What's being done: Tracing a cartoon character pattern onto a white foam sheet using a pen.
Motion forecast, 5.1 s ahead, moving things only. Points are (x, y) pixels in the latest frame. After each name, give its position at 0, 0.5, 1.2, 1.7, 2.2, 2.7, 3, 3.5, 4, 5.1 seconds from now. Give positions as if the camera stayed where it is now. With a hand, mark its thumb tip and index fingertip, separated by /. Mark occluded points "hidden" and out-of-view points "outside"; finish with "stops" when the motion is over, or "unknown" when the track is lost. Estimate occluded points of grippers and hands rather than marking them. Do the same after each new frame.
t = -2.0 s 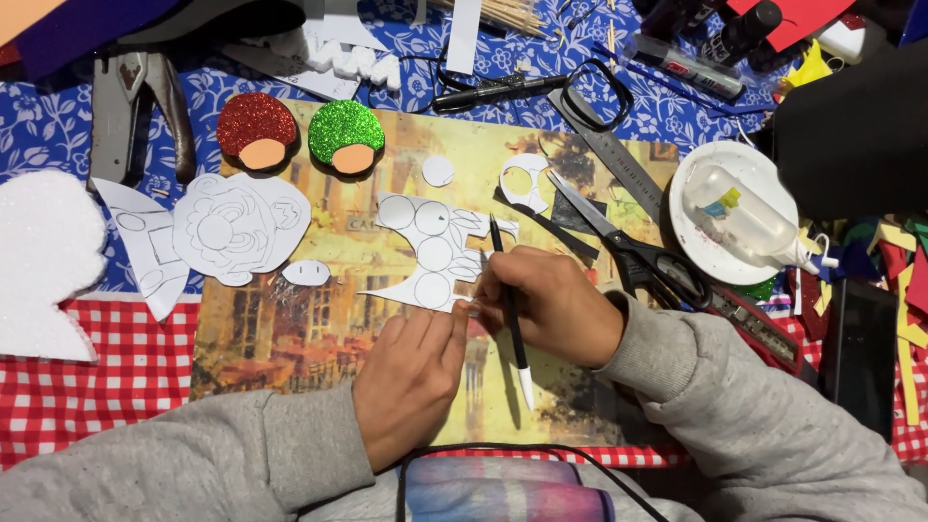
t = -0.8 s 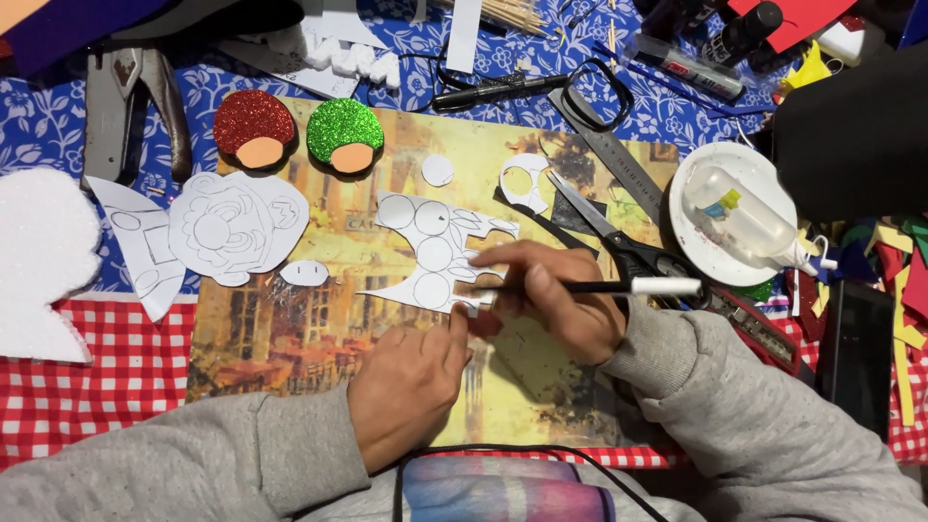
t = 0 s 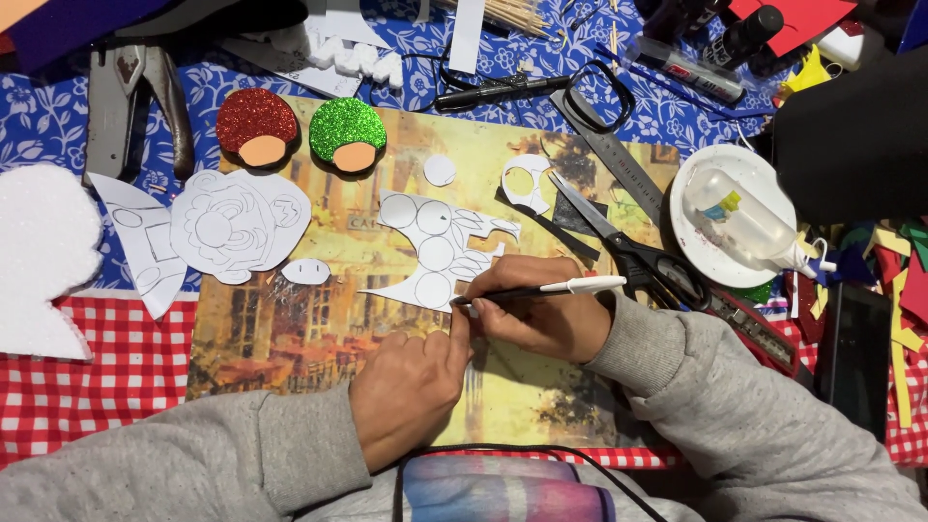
black pen with white cap: (539, 290) (541, 286) (549, 276) (587, 274) (548, 320) (537, 330) (546, 329) (550, 319) (551, 316) (562, 327)
white foam sheet with traced circles: (436, 254) (437, 254) (436, 255) (436, 255) (435, 254) (436, 252) (449, 227) (464, 237) (467, 236) (471, 249)
left hand: (440, 372)/(458, 309) (440, 373)/(458, 308) (439, 372)/(459, 309) (438, 372)/(458, 308) (465, 356)/(457, 309) (463, 337)/(448, 324) (463, 290)/(452, 286) (456, 289)/(443, 281) (458, 290)/(440, 270) (463, 297)/(445, 272)
right hand: (483, 311)/(470, 299) (487, 306)/(476, 295) (497, 303)/(492, 297) (508, 279)/(493, 265) (500, 332)/(494, 309) (492, 350)/(501, 313) (501, 352)/(503, 312) (503, 334)/(512, 299) (503, 333)/(509, 298) (500, 327)/(491, 316)

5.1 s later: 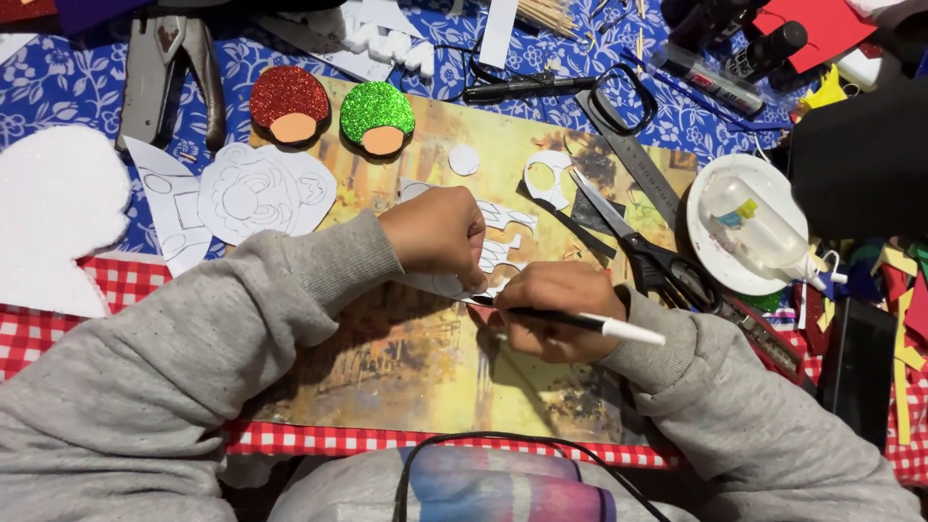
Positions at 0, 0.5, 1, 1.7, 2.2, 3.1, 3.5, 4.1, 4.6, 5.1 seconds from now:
black pen with white cap: (573, 319) (557, 323) (560, 310) (575, 292) (632, 254) (670, 247) (634, 272) (624, 285) (616, 297) (616, 297)
white foam sheet with traced circles: (486, 242) (488, 241) (487, 239) (487, 240) (486, 234) (467, 222) (467, 232) (452, 252) (510, 170) (536, 228)
tiny white paper template: (480, 299) hidden hidden (480, 296) hidden hidden hidden hidden hidden (499, 319)
left hand: (475, 289)/(459, 264) (474, 287)/(459, 266) (472, 286)/(459, 264) (476, 288)/(457, 266) (476, 281)/(468, 263) (475, 294)/(479, 278) (456, 301)/(468, 284) (466, 346)/(481, 321) (455, 357)/(487, 318) (536, 262)/(530, 243)
right hand: (511, 316)/(504, 304) (500, 324)/(494, 301) (501, 316)/(499, 301) (522, 305)/(524, 298) (594, 222)/(581, 198) (634, 247)/(649, 250) (617, 293)/(647, 298) (485, 255)/(509, 211) (550, 189)/(571, 173) (586, 252)/(593, 226)

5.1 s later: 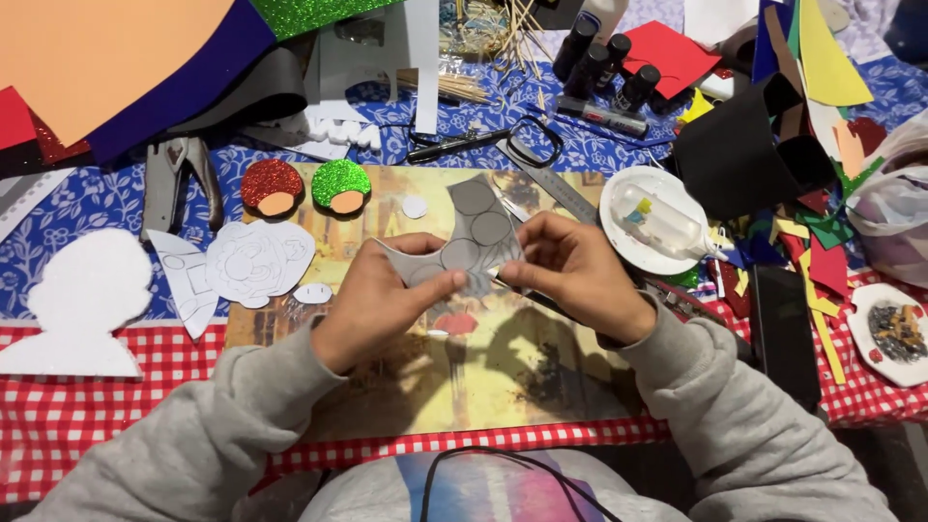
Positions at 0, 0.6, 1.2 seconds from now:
white foam sheet with traced circles: (464, 252) (431, 243) (457, 273)
black-handled scissors: (558, 232) (576, 254) (606, 263)
left hand: (465, 280)/(463, 266) (419, 259)/(414, 233) (445, 267)/(450, 254)
right hand: (509, 267)/(515, 244) (598, 291)/(601, 272) (609, 306)/(610, 265)

